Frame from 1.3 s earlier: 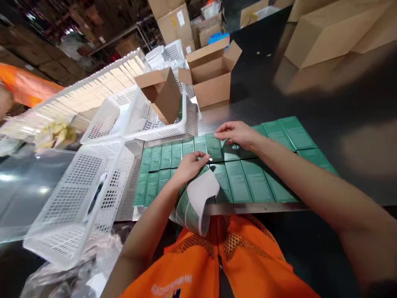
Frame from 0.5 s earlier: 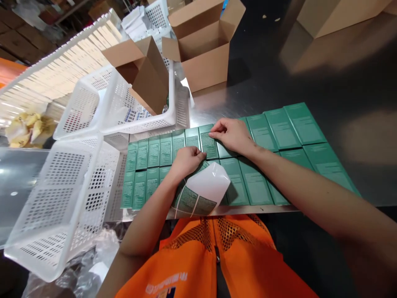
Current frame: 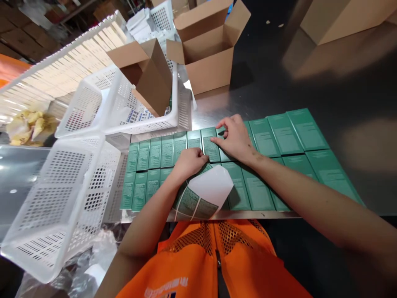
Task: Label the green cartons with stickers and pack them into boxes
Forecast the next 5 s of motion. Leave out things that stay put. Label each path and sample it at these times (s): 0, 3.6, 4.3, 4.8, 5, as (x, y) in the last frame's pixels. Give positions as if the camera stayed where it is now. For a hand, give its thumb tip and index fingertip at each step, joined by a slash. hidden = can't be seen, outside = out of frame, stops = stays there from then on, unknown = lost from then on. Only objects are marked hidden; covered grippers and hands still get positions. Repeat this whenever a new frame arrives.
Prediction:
sheet of green stickers: (203, 193) (146, 220) (172, 230) (178, 211) (175, 201)
green label sticker: (210, 146) (195, 146) stops
left hand: (206, 156)/(202, 163) (125, 182)/(127, 174) (163, 181)/(166, 178) (160, 164)/(167, 164) (154, 161)/(162, 159)
right hand: (212, 139)/(215, 131) (293, 157)/(303, 131) (265, 163)/(277, 140) (203, 217)/(206, 179) (187, 199)/(191, 183)

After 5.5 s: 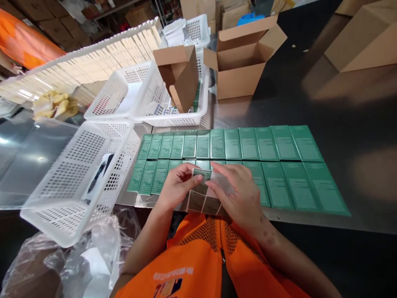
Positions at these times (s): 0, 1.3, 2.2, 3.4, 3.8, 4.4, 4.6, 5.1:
sheet of green stickers: (205, 192) (204, 184) (235, 236) (232, 228) (213, 196) (209, 190) stops
green label sticker: (202, 175) (196, 217) (235, 185) (235, 184) (236, 176) stops
left hand: (207, 176)/(200, 175) (189, 168)/(186, 170) (232, 195)/(227, 207) (228, 199)/(220, 208) (200, 151)/(195, 166) (195, 185)/(188, 160) (193, 184)/(190, 175) (195, 175)/(187, 174)
right hand: (211, 180)/(209, 164) (214, 220)/(207, 231) (240, 171)/(240, 174) (240, 172)/(245, 150) (230, 218)/(235, 172) (228, 187)/(229, 176) (230, 186)/(230, 178) (242, 191)/(240, 194)

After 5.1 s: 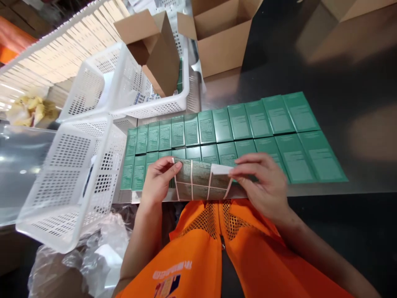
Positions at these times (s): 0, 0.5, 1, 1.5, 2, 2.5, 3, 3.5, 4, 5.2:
sheet of green stickers: (200, 180) (181, 186) (205, 186) (208, 186) (209, 184) (202, 187) (206, 177) (203, 176) (235, 238) (228, 240)
green label sticker: (220, 180) (234, 113) (223, 122) (222, 126) (223, 127) (221, 127) (227, 125) stops
green label sticker: (200, 173) (208, 167) (214, 163) (215, 165) (215, 164) (210, 164) (205, 158) (225, 238) (257, 163) (249, 167)
left hand: (182, 164)/(175, 165) (192, 129)/(196, 139) (219, 131)/(215, 140) (219, 136)/(215, 144) (220, 136)/(214, 143) (220, 140)/(214, 145) (175, 120)/(178, 122) (173, 121)/(178, 126) (252, 174)/(245, 182) (239, 175)/(233, 182)
right hand: (232, 173)/(229, 177) (248, 102)/(252, 102) (223, 107)/(225, 108) (223, 115)/(223, 115) (222, 116)/(224, 117) (223, 118)/(226, 101) (211, 148)/(211, 134) (249, 227)/(245, 258) (263, 147)/(263, 147) (251, 148)/(260, 130)

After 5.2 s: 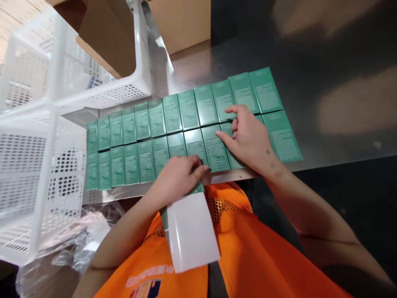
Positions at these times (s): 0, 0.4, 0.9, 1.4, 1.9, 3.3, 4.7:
sheet of green stickers: (189, 228) (177, 184) (167, 182) (165, 166) (182, 180) (182, 166) (165, 165)
green label sticker: hidden (174, 154) (174, 159) (218, 188) (207, 104) (210, 107) (210, 107)
green label sticker: hidden hidden hidden hidden (183, 191) (183, 182) (190, 158)
left hand: (203, 162)/(199, 170) (141, 122)/(150, 122) (156, 130)/(160, 121) (146, 130)/(147, 116) (202, 112)/(199, 124) (171, 96)/(171, 112) (144, 160)/(131, 131)
right hand: (216, 133)/(223, 112) (188, 171)/(191, 150) (185, 159)/(173, 153) (225, 185)/(218, 201) (205, 80)/(208, 82) (201, 92)/(210, 72) (193, 156)/(188, 139)

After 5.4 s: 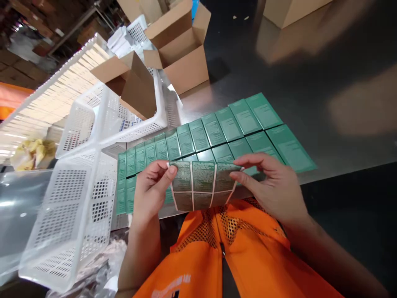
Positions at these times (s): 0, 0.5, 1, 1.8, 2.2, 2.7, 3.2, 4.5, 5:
sheet of green stickers: (202, 185) (225, 179) (229, 202) (236, 237) (237, 237) (225, 237) (218, 183) (225, 182) (225, 182)
green label sticker: (226, 177) (246, 176) (287, 160) (249, 167) (248, 165) (248, 165) (248, 152) stops
green label sticker: (203, 177) (225, 170) (221, 201) (215, 251) (216, 252) (206, 258) hidden (229, 124) (229, 125)
left hand: (176, 166)/(172, 171) (198, 158)/(190, 162) unknown
right hand: (230, 171)/(233, 166) (258, 168)/(257, 168) (295, 143)/(289, 143) (246, 150)/(247, 152) (245, 150)/(246, 153) (242, 153)/(246, 128) (229, 175)/(228, 169) (229, 111)/(231, 112) (229, 116)/(230, 117)

